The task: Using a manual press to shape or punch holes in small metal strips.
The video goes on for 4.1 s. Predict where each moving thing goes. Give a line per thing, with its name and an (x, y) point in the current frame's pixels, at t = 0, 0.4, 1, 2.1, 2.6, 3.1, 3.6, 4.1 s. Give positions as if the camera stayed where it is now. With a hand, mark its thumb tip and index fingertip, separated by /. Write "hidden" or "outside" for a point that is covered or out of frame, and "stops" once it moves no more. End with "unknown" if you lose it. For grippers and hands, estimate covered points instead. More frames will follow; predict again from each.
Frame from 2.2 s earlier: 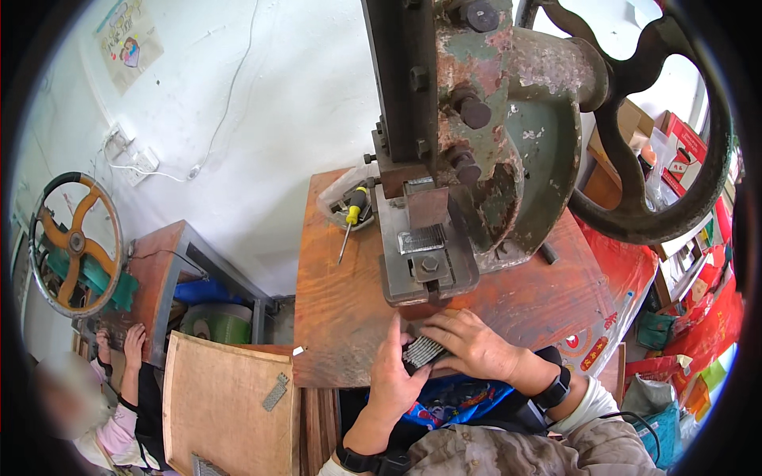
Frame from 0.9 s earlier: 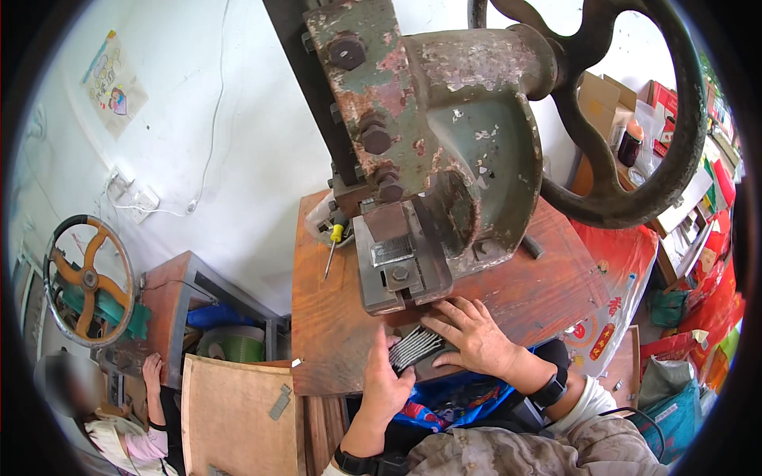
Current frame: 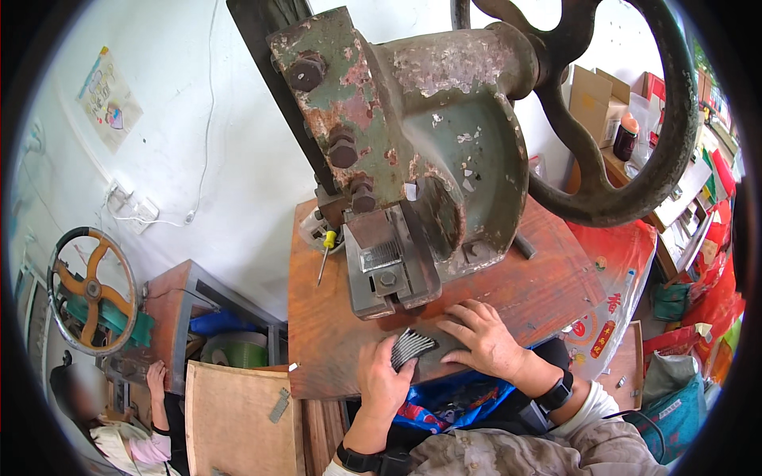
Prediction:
stack of small metal strips: (411, 346) (412, 341) (383, 410) hidden hidden hidden hidden hidden
stack of small metal strips: hidden hidden hidden outside outside (211, 469) (357, 257) (380, 254)
left hand: (411, 361)/(395, 336) (413, 353)/(397, 329) (360, 405)/(391, 398) outside/(215, 475) outside/(218, 475) (214, 473)/(208, 467) (360, 274)/(342, 264) (366, 252)/(368, 235)
right hand: (447, 359)/(444, 318) (431, 355)/(426, 314) (447, 348)/(442, 319) (471, 322)/(464, 311) (472, 319)/(464, 309) (451, 340)/(446, 325) (446, 343)/(443, 328) (445, 347)/(438, 328)

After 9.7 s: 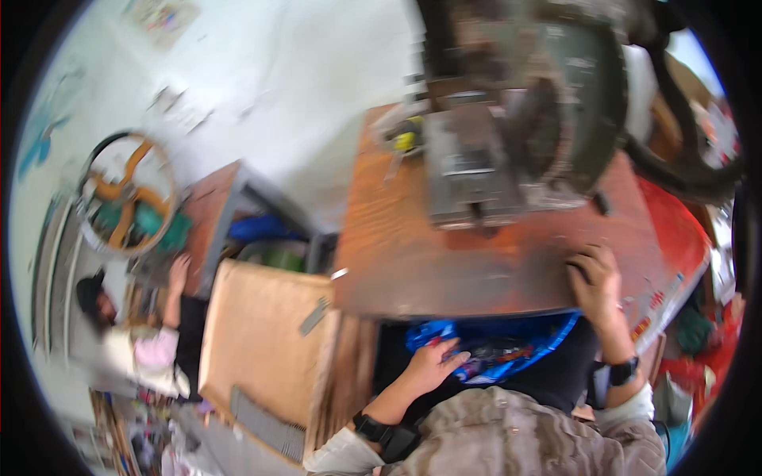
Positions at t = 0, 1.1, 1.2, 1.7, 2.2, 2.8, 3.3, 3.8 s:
stack of small metal strips: hidden (250, 397) (246, 394) (259, 324) (471, 172) (477, 167) stops
left hand: (455, 353)/(446, 335) (255, 408)/(243, 389) (253, 405)/(239, 387) (267, 330)/(261, 313) (476, 159)/(454, 145) (450, 159)/(459, 144) (461, 159)/(466, 136) (462, 161)/(469, 134)
right hand: (577, 270)/(577, 261) (607, 253)/(604, 245) (606, 253)/(603, 245) (574, 269)/(574, 262) (573, 272)/(574, 263) (504, 187)/(515, 168) (477, 176)/(510, 138) (493, 175)/(507, 141)

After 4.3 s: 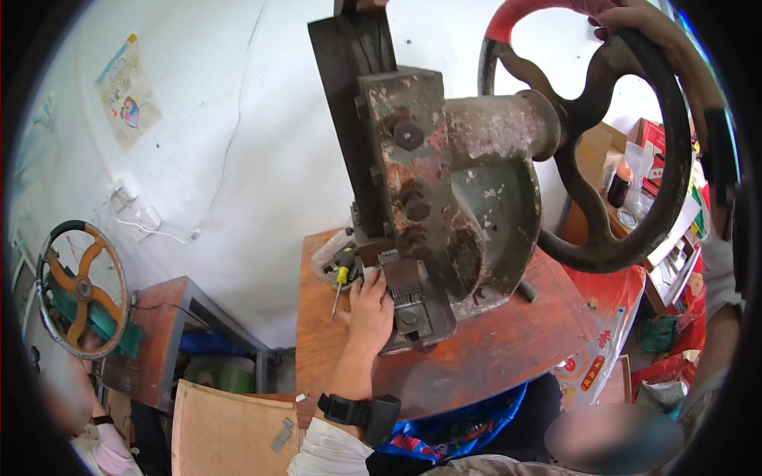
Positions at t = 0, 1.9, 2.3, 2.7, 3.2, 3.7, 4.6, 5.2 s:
stack of small metal strips: (406, 294) (402, 297) (363, 378) (407, 381) (409, 386) (366, 400) (439, 436) hidden
left hand: (384, 297)/(384, 272) (401, 291)/(385, 279) (368, 392)/(356, 368) (411, 401)/(389, 371) (418, 398)/(392, 371) (340, 381)/(375, 385) (423, 428)/(422, 422) outside

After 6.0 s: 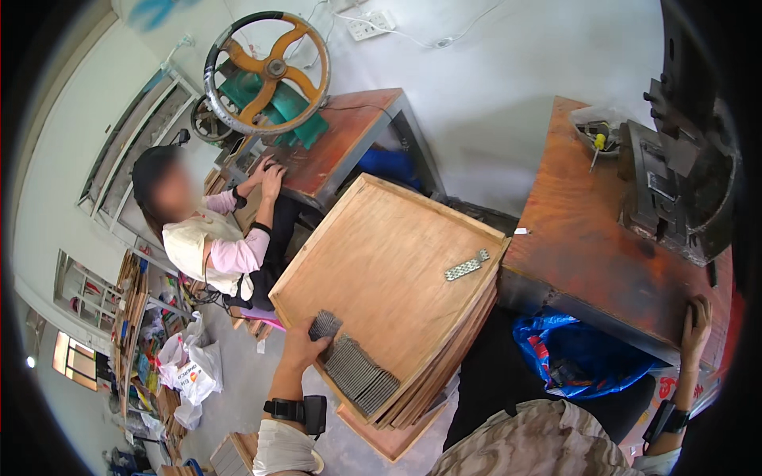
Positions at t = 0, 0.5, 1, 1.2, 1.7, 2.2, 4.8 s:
stack of small metal strips: (324, 326) (525, 267) (609, 279) (609, 277) (625, 177) (632, 189) (647, 192)
left hand: (328, 339)/(317, 318) (526, 287)/(524, 251) (605, 296)/(614, 261) (602, 294)/(612, 258) (637, 190)/(620, 161) (623, 169)/(630, 159) (642, 191)/(647, 166)
right hand: (694, 311)/(695, 302) (679, 315)/(682, 308) (611, 298)/(629, 253) (618, 297)/(633, 255) (641, 313)/(650, 288) (643, 312)/(652, 288) unknown

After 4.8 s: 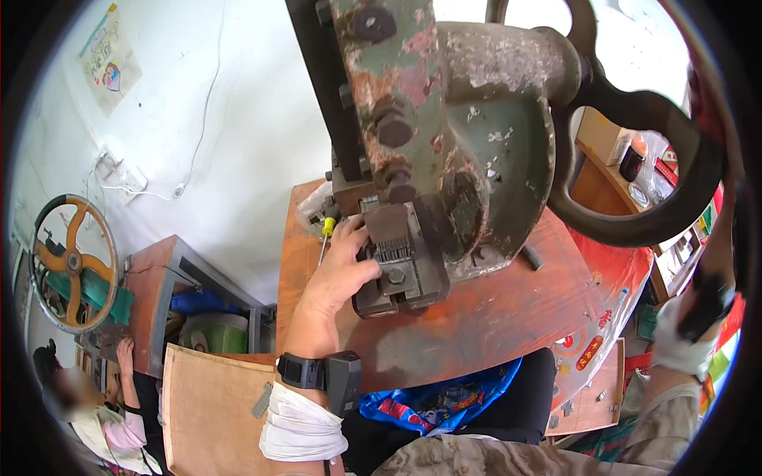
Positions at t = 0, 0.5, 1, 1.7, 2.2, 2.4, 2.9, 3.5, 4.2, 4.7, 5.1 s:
stack of small metal strips: (393, 249) (363, 239) (323, 337) (404, 350) (405, 350) (404, 350) (400, 347) (400, 351) (399, 348) (401, 355) (407, 358)
left hand: (377, 260)/(380, 224) (379, 238)/(361, 231) (330, 347)/(317, 329) (407, 368)/(386, 335) (403, 375)/(398, 342) (406, 372)/(389, 336) (407, 376)/(398, 353) (406, 380)/(404, 363) (407, 378)/(403, 360) (403, 373)/(389, 340) (416, 371)/(392, 340)

